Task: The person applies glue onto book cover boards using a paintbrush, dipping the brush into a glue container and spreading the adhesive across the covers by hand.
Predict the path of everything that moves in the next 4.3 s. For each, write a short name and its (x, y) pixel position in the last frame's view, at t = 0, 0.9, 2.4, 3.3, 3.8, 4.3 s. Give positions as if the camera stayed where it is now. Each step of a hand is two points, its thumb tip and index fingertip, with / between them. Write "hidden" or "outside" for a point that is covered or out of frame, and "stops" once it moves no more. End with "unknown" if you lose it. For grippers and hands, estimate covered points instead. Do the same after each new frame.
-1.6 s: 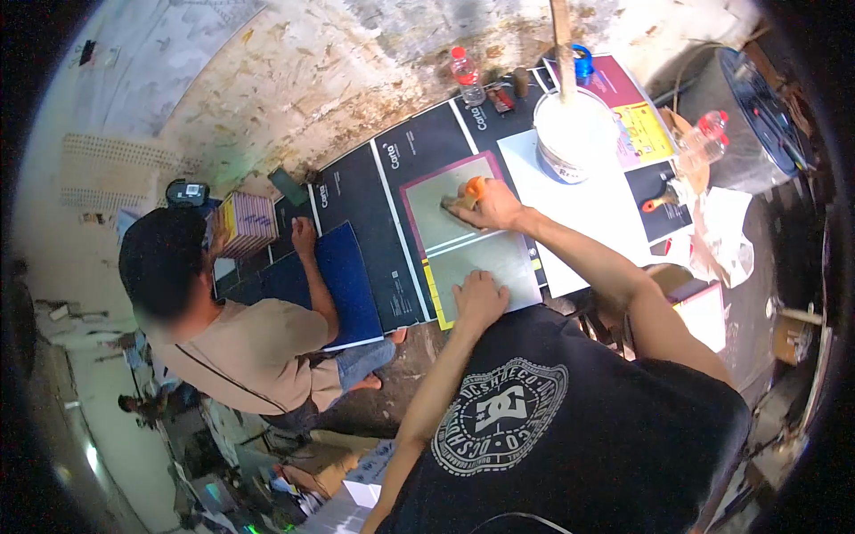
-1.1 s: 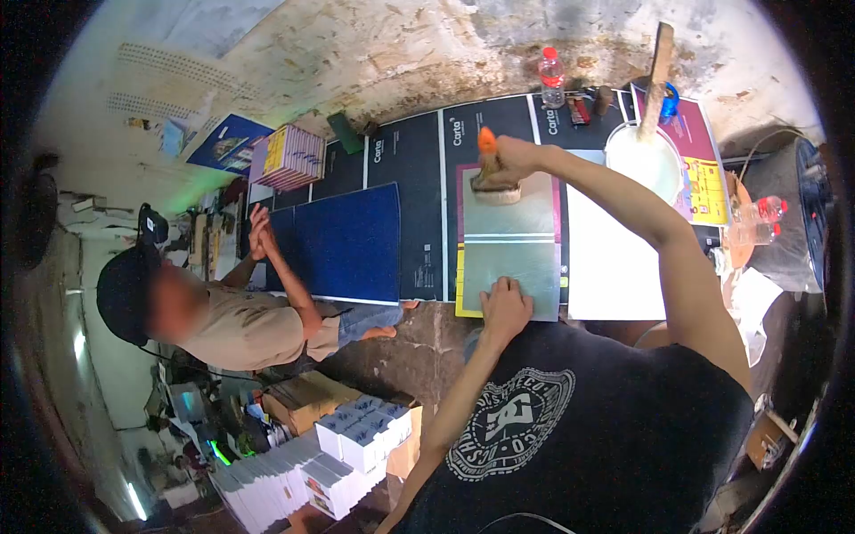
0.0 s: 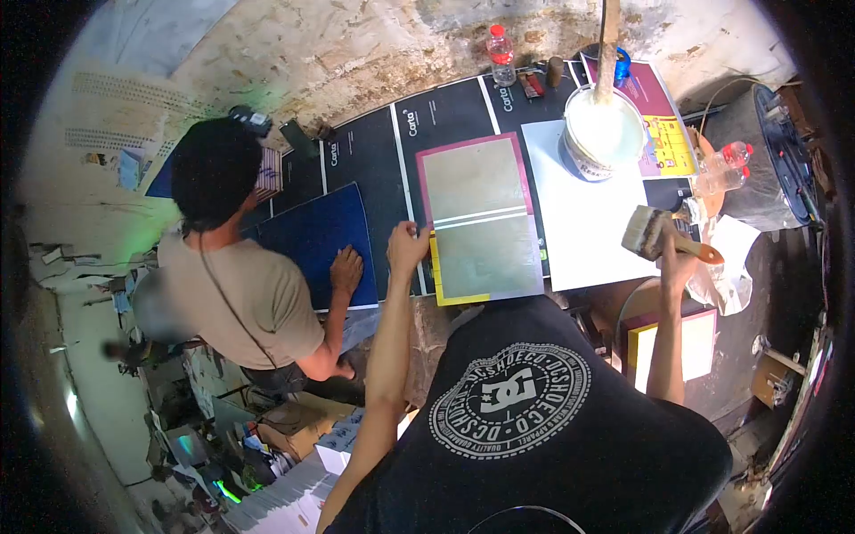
wide paintbrush with orange-tipped handle: (668, 240) (547, 216) (708, 200) (630, 99) (612, 89) (485, 168)
book cover board with magenta and yellow edges: (481, 218) (453, 223) (305, 258) stops
left hand: (432, 231)/(416, 228) (422, 216)/(424, 219) (299, 254)/(298, 252) (395, 335)/(393, 330) (406, 316)/(396, 308) (456, 306)/(438, 249)
right hand: (668, 229)/(669, 231) (541, 207)/(552, 213) (724, 212)/(722, 199) (623, 78)/(634, 92) (598, 76)/(614, 78) (485, 166)/(494, 156)

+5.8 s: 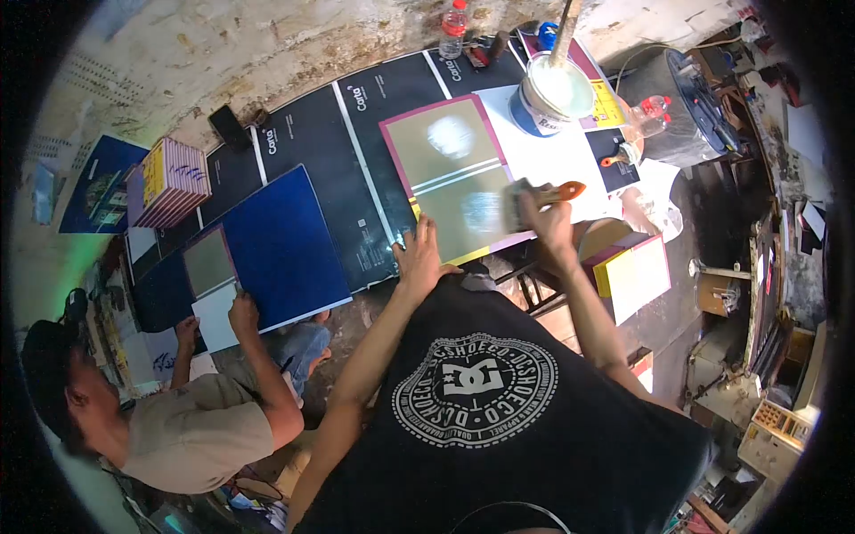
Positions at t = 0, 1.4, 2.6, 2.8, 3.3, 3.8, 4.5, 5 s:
wide paintbrush with orange-tipped handle: (540, 199) (455, 145) (489, 189) (551, 197) (571, 207) (507, 154) (482, 64) (487, 91)
right hand: (523, 196)/(530, 202) (456, 152)/(444, 145) (478, 197)/(488, 200) (541, 192)/(546, 205) (561, 202)/(567, 218) (501, 163)/(505, 156) (474, 70)/(478, 63) (481, 103)/(490, 102)

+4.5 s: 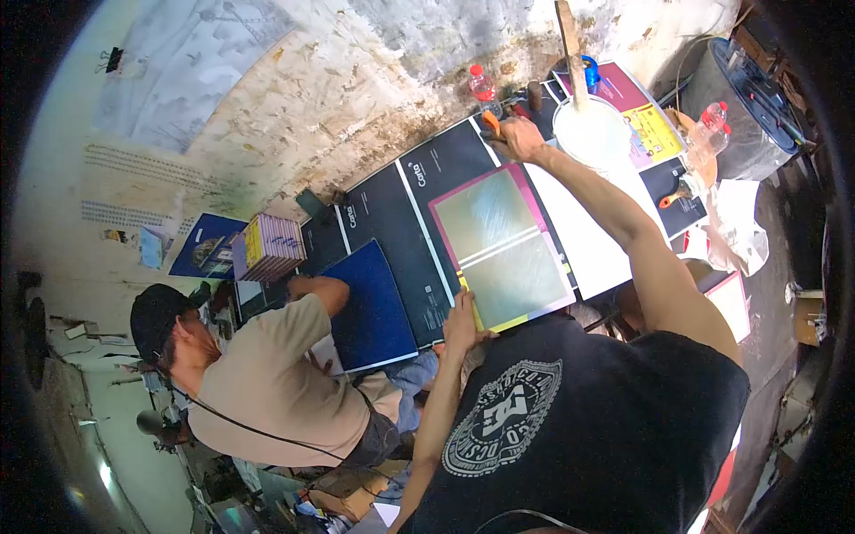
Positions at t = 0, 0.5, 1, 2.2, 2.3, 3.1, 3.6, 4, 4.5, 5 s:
wide paintbrush with orange-tipped handle: (498, 136) (504, 165) (543, 204) (577, 270) (531, 290) (566, 171) (461, 150) (414, 165) (419, 194) (454, 255)
left hand: (493, 338)/(471, 294) (492, 336)/(473, 294) (490, 337)/(470, 296) (492, 338)/(467, 296) (494, 339)/(470, 296) (550, 286)/(533, 272) (556, 283)/(535, 273) (554, 285)/(532, 278) stops
right hand: (490, 146)/(496, 135) (499, 180)/(511, 175) (533, 215)/(536, 212) (562, 265)/(573, 274) (518, 293)/(528, 288) (553, 174)/(556, 167) (464, 159)/(463, 154) (420, 174)/(417, 166) (428, 204)/(425, 199) (460, 260)/(457, 253)

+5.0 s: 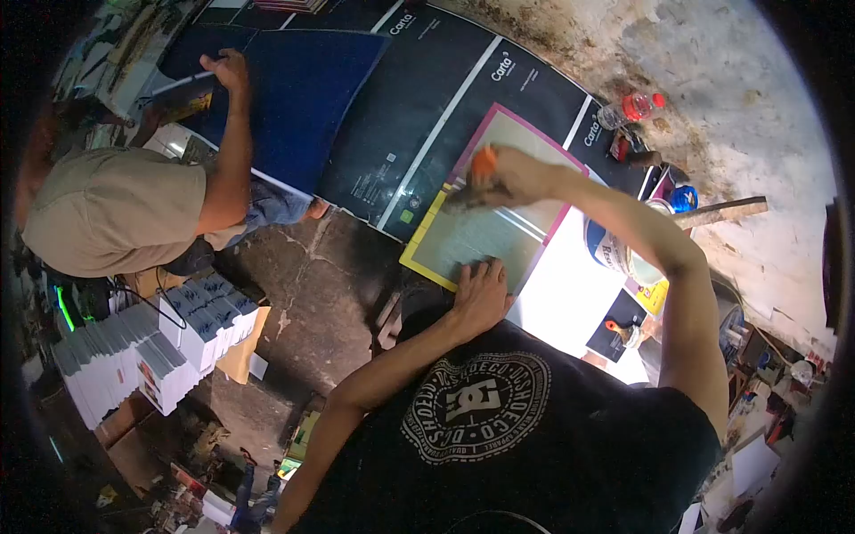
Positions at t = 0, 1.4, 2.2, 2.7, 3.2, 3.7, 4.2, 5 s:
wide paintbrush with orange-tipped handle: (478, 183) (524, 56) (434, 198) (506, 193) (457, 246) (452, 231) (430, 279) (477, 247)
left hand: (510, 300)/(499, 274) (509, 300)/(502, 274) (586, 163)/(559, 150) (576, 159)/(553, 157) (577, 163)/(555, 152) (576, 166)/(558, 153) stops
right hand: (479, 195)/(482, 184) (515, 67)/(527, 68) (446, 204)/(453, 184) (498, 218)/(513, 197) (452, 255)/(460, 226) (448, 240)/(454, 205) (421, 283)/(435, 256) (462, 258)/(466, 228)

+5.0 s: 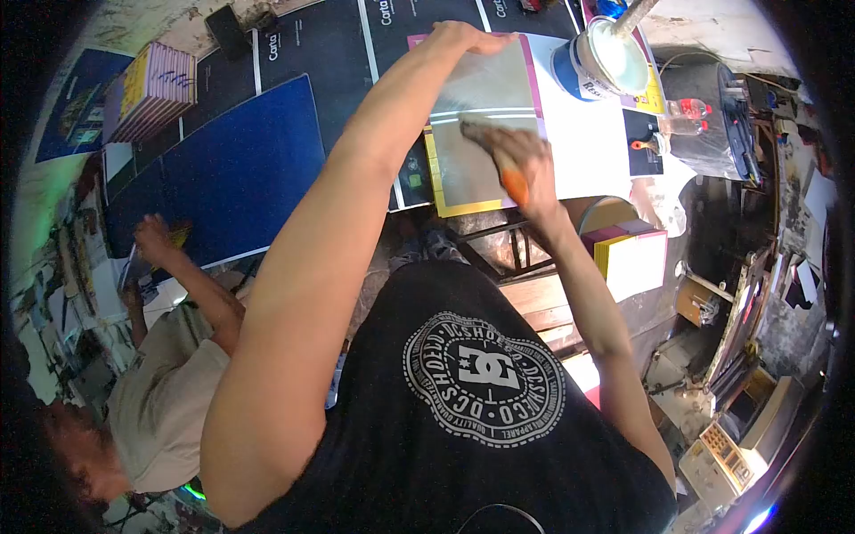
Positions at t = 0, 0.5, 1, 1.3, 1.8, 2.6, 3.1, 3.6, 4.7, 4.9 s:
wide paintbrush with orange-tipped handle: (497, 155) (520, 196) (543, 230) (536, 150) (622, 224) (603, 120) (569, 40) outside (584, 51) (577, 116)
left hand: (516, 40)/(486, 34) (518, 40)/(488, 34) (517, 43)/(487, 37) (523, 47)/(492, 40) (470, 95)/(453, 81) (495, 186)/(467, 151) (502, 180)/(461, 142) stops
right hand: (492, 173)/(476, 146) (515, 207)/(495, 185) (544, 233)/(531, 223) (538, 161)/(524, 152) (605, 224)/(610, 208) (594, 113)/(595, 116) (558, 40)/(560, 36) (506, 2)/(515, 3) (579, 52)/(583, 53) (576, 116)/(576, 122)

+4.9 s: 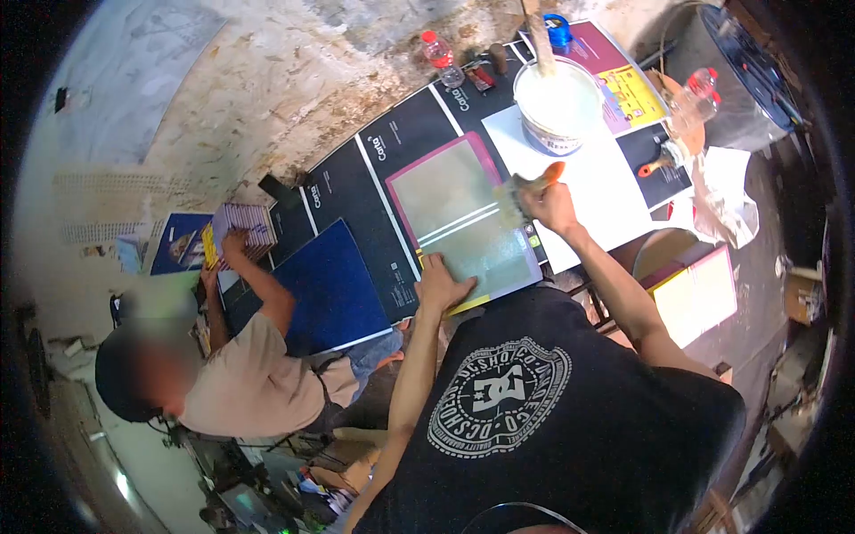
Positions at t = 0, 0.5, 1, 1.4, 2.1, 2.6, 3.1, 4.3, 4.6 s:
wide paintbrush with orange-tipped handle: (529, 192) (567, 258) (641, 281) (439, 217) (483, 138) (490, 198) (476, 244) (634, 62) (616, 40)
book cover board with magenta and yellow edges: (461, 223) (461, 223) (466, 220) (449, 226) (443, 228) (439, 228) (441, 228) (358, 290) (358, 290)
left hand: (473, 280)/(438, 256) (471, 284)/(436, 261) (417, 240)/(408, 237) (404, 240)/(401, 242) (397, 249)/(397, 250) (396, 251)/(395, 255) (396, 250)/(395, 251) (373, 352)/(365, 351) (392, 339)/(400, 329)
right hand: (526, 194)/(532, 197) (555, 256)/(563, 257) (636, 273)/(644, 277) (425, 218)/(438, 213) (467, 139)/(487, 143) (480, 200)/(494, 199) (460, 246)/(471, 242) (658, 65)/(646, 57) (585, 42)/(606, 47)

